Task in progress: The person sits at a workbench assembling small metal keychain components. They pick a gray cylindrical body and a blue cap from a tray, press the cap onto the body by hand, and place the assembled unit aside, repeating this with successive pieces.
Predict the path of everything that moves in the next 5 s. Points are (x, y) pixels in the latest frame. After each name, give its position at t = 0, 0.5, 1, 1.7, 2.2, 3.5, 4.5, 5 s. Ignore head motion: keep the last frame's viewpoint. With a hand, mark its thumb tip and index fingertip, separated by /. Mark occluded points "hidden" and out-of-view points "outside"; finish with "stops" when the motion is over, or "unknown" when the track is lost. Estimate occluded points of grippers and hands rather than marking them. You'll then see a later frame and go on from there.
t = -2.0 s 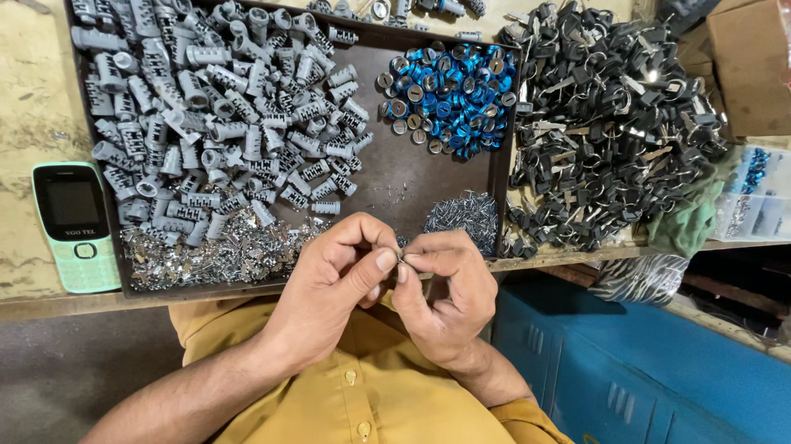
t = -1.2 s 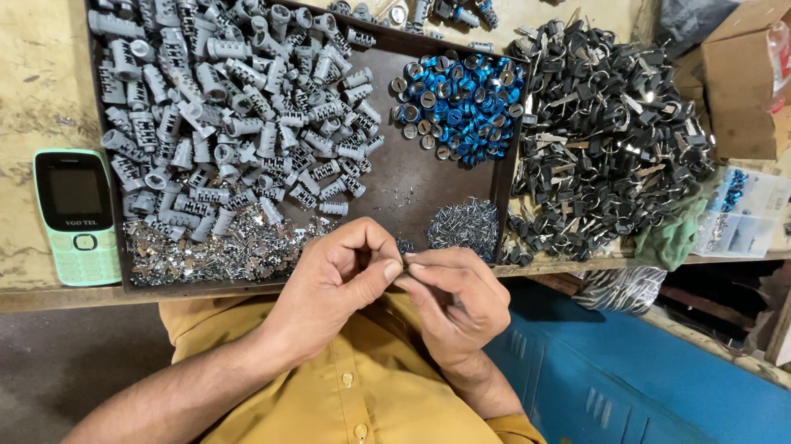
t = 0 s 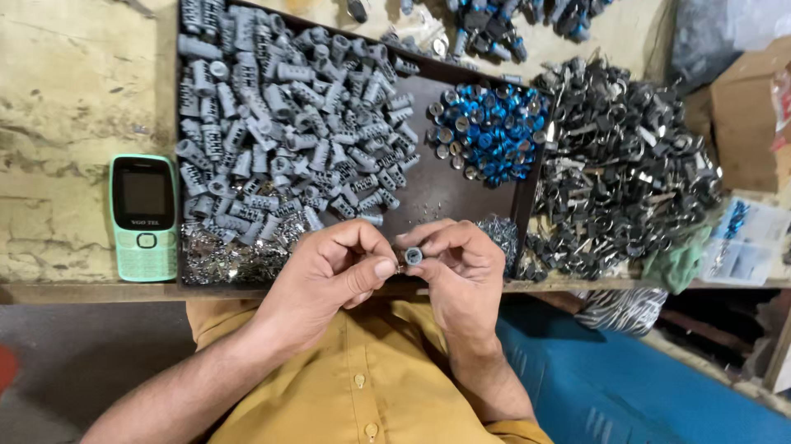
gray lock cylinder: (414, 257) (419, 278) (417, 292) (421, 274) (409, 258) (400, 283) (434, 287) (435, 278)
blue metal cap: hidden hidden hidden hidden hidden (404, 281) (439, 288) (440, 280)
black-headed keys on a ring: hidden hidden hidden hidden hidden hidden (605, 221) (496, 289)
tiny metal shutter piece: (399, 265) (410, 280) hidden hidden hidden hidden hidden hidden
left hand: (388, 263)/(384, 272) (399, 277)/(396, 284) (408, 296)/(390, 298) (415, 280)/(406, 269) (408, 273)/(405, 264) (396, 290)/(396, 269) (437, 296)/(444, 280) (438, 287)/(447, 272)
right hand: (415, 257)/(429, 249) (415, 278)/(430, 266) (419, 283)/(432, 280) (432, 274)/(440, 267) (410, 290)/(428, 265) (410, 311)/(412, 275) (598, 211)/(607, 199) (507, 279)/(499, 269)

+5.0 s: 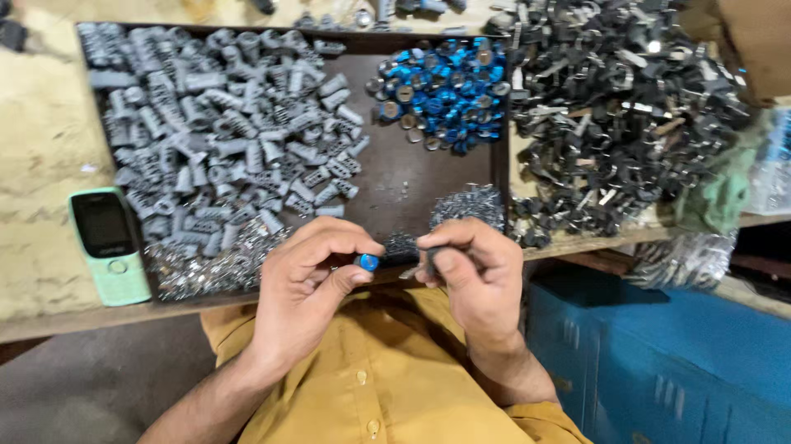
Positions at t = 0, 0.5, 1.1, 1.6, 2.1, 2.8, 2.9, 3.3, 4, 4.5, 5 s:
gray lock cylinder: (362, 261) hidden hidden (328, 263) (363, 295) (403, 218) (408, 208) (428, 169) (407, 147) stops
blue metal cap: (368, 263) (365, 275) (351, 271) (340, 267) (371, 296) (412, 219) (418, 208) (438, 170) (419, 151) stops
black-headed keys on a ring: (429, 263) (391, 270) (371, 279) (398, 267) hidden hidden hidden (458, 175) (441, 160) stops
left hand: (369, 270)/(374, 252) (343, 284)/(353, 257) (347, 287)/(344, 265) (326, 266)/(337, 263) (345, 288)/(367, 286) (353, 317)/(361, 297) (357, 307)/(365, 285) (315, 258)/(302, 234) (253, 248)/(248, 240) (196, 288)/(194, 281) (184, 319)/(164, 310)
right hand: (439, 250)/(430, 240) (374, 269)/(380, 258) (368, 270)/(348, 226) (373, 303)/(363, 247) (340, 318)/(365, 278) (355, 316)/(351, 249) (345, 325)/(344, 239) (437, 182)/(436, 158) (308, 251)/(295, 244) (323, 261)/(295, 253) (322, 264)/(308, 258)

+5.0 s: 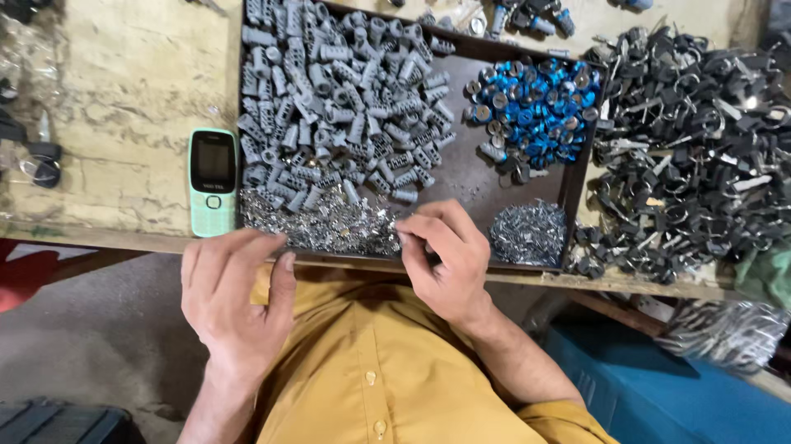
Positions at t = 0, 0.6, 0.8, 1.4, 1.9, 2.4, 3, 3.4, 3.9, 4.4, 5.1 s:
tiny metal shutter piece: hidden hidden hidden hidden hidden hidden hidden hidden (435, 262) (428, 244) (420, 241)
left hand: (286, 250)/(276, 236) (327, 243)/(332, 215) (328, 247)/(333, 220) (337, 226)/(341, 194) (334, 223)/(341, 197) (348, 222)/(349, 200) (372, 246)/(390, 223) (407, 262)/(419, 239) (423, 266)/(428, 250) (420, 245)/(416, 239) (414, 243)/(404, 238)
right hand: (409, 232)/(403, 221) (415, 232)/(410, 221) (410, 231)/(405, 222) (400, 208)/(389, 196) (401, 206)/(386, 189) (433, 221)/(426, 214) (485, 200)/(486, 190) (493, 210)/(497, 201) (438, 269)/(443, 257) (454, 229)/(468, 209) (474, 206)/(477, 201)

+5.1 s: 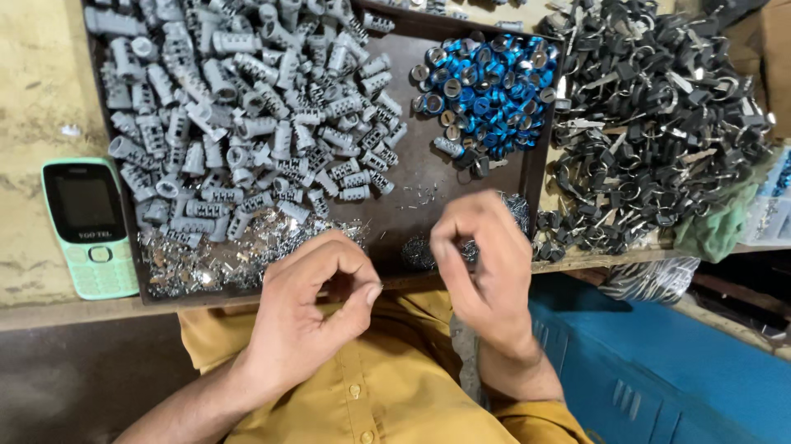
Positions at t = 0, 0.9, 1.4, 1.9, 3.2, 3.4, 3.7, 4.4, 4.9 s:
gray lock cylinder: hidden hidden hidden hidden hidden (376, 192) (379, 218) (389, 291) (390, 296)
tiny metal shutter piece: (379, 287) (402, 302) (357, 274) (356, 280) (346, 275) (320, 275) (317, 278) (377, 293) hidden
left hand: (372, 291)/(359, 286) (396, 306)/(385, 304) (350, 279)/(342, 283) (347, 283)/(339, 286) (339, 280)/(338, 280) (313, 277)/(310, 275) (314, 281)/(308, 285) (369, 296)/(363, 300) (376, 304)/(362, 306)
right hand: (438, 237)/(441, 233) (409, 305)/(410, 295) (394, 243)/(403, 236) (378, 246)/(386, 239) (399, 223)/(416, 203) (346, 215)/(340, 199) (375, 230)/(382, 192) (397, 286)/(400, 273) (397, 289)/(403, 278)

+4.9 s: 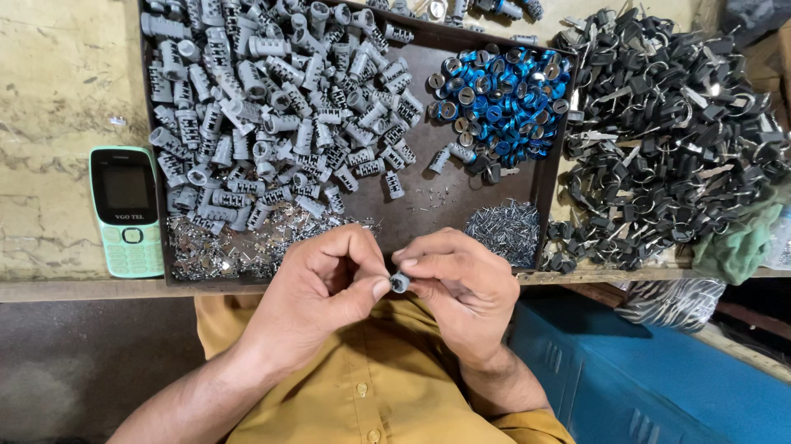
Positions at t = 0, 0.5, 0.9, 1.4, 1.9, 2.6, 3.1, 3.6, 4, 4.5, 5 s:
gray lock cylinder: (460, 152) (460, 152) (460, 152) (460, 152) (460, 152) (460, 152) (460, 152) (460, 152) (460, 152) (514, 193) hidden
blue metal cap: (470, 157) (470, 157) (470, 157) (470, 157) (470, 157) (470, 157) (470, 157) (470, 157) (470, 157) (510, 204) hidden
black-headed keys on a ring: (488, 170) (488, 170) (488, 170) (488, 170) (488, 170) (488, 170) (488, 170) (488, 170) (488, 170) (500, 237) (394, 295)
gray lock cylinder: (398, 282) (392, 286) (393, 288) (397, 293) (395, 273) (342, 268) (381, 271) (373, 284) (393, 259) (381, 257) (379, 274)
blue metal cap: hidden hidden hidden hidden hidden hidden (394, 263) (379, 281) (401, 260) (390, 258) (386, 274)
left hand: (384, 289)/(371, 290) (379, 288)/(362, 287) (379, 290)/(362, 289) (383, 297)/(361, 296) (391, 295)/(393, 280) (340, 268)/(337, 255) (385, 288)/(378, 272) (380, 294)/(379, 232) (405, 266)/(400, 248) (380, 256)/(394, 248) (371, 268)/(392, 251)
right hand: (406, 278)/(411, 265) (401, 280)/(407, 271) (399, 288)/(408, 274) (405, 295)/(411, 282) (393, 279)/(418, 267) (463, 105)/(461, 90) (398, 277)/(398, 247) (374, 330)/(389, 274) (499, 208)/(527, 176) (509, 250)/(529, 228) (425, 293)/(419, 280)

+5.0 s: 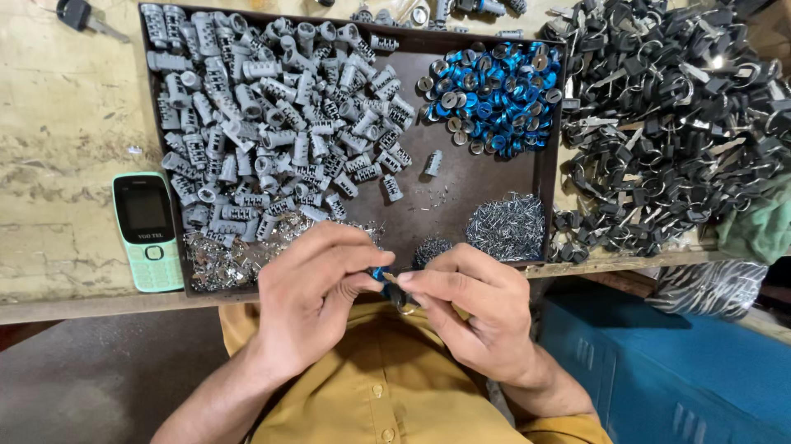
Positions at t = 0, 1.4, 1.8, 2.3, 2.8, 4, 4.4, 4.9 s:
gray lock cylinder: (372, 273) (363, 310) (336, 303) (344, 305) hidden hidden hidden hidden
blue metal cap: (378, 273) (375, 316) (349, 308) (357, 304) hidden hidden hidden hidden
left hand: (365, 267)/(382, 250) (359, 310)/(382, 307) (347, 314)/(353, 292) (362, 310)/(352, 285) (266, 304)/(265, 260) (233, 277)/(243, 265) (227, 285)/(239, 274) (284, 289)/(273, 274)
right hand: (418, 288)/(409, 276) (348, 340)/(385, 293) (397, 306)/(387, 267) (360, 359)/(357, 245) (392, 292)/(458, 107) (295, 279)/(278, 268) (308, 275)/(299, 263) (328, 268)/(309, 241)

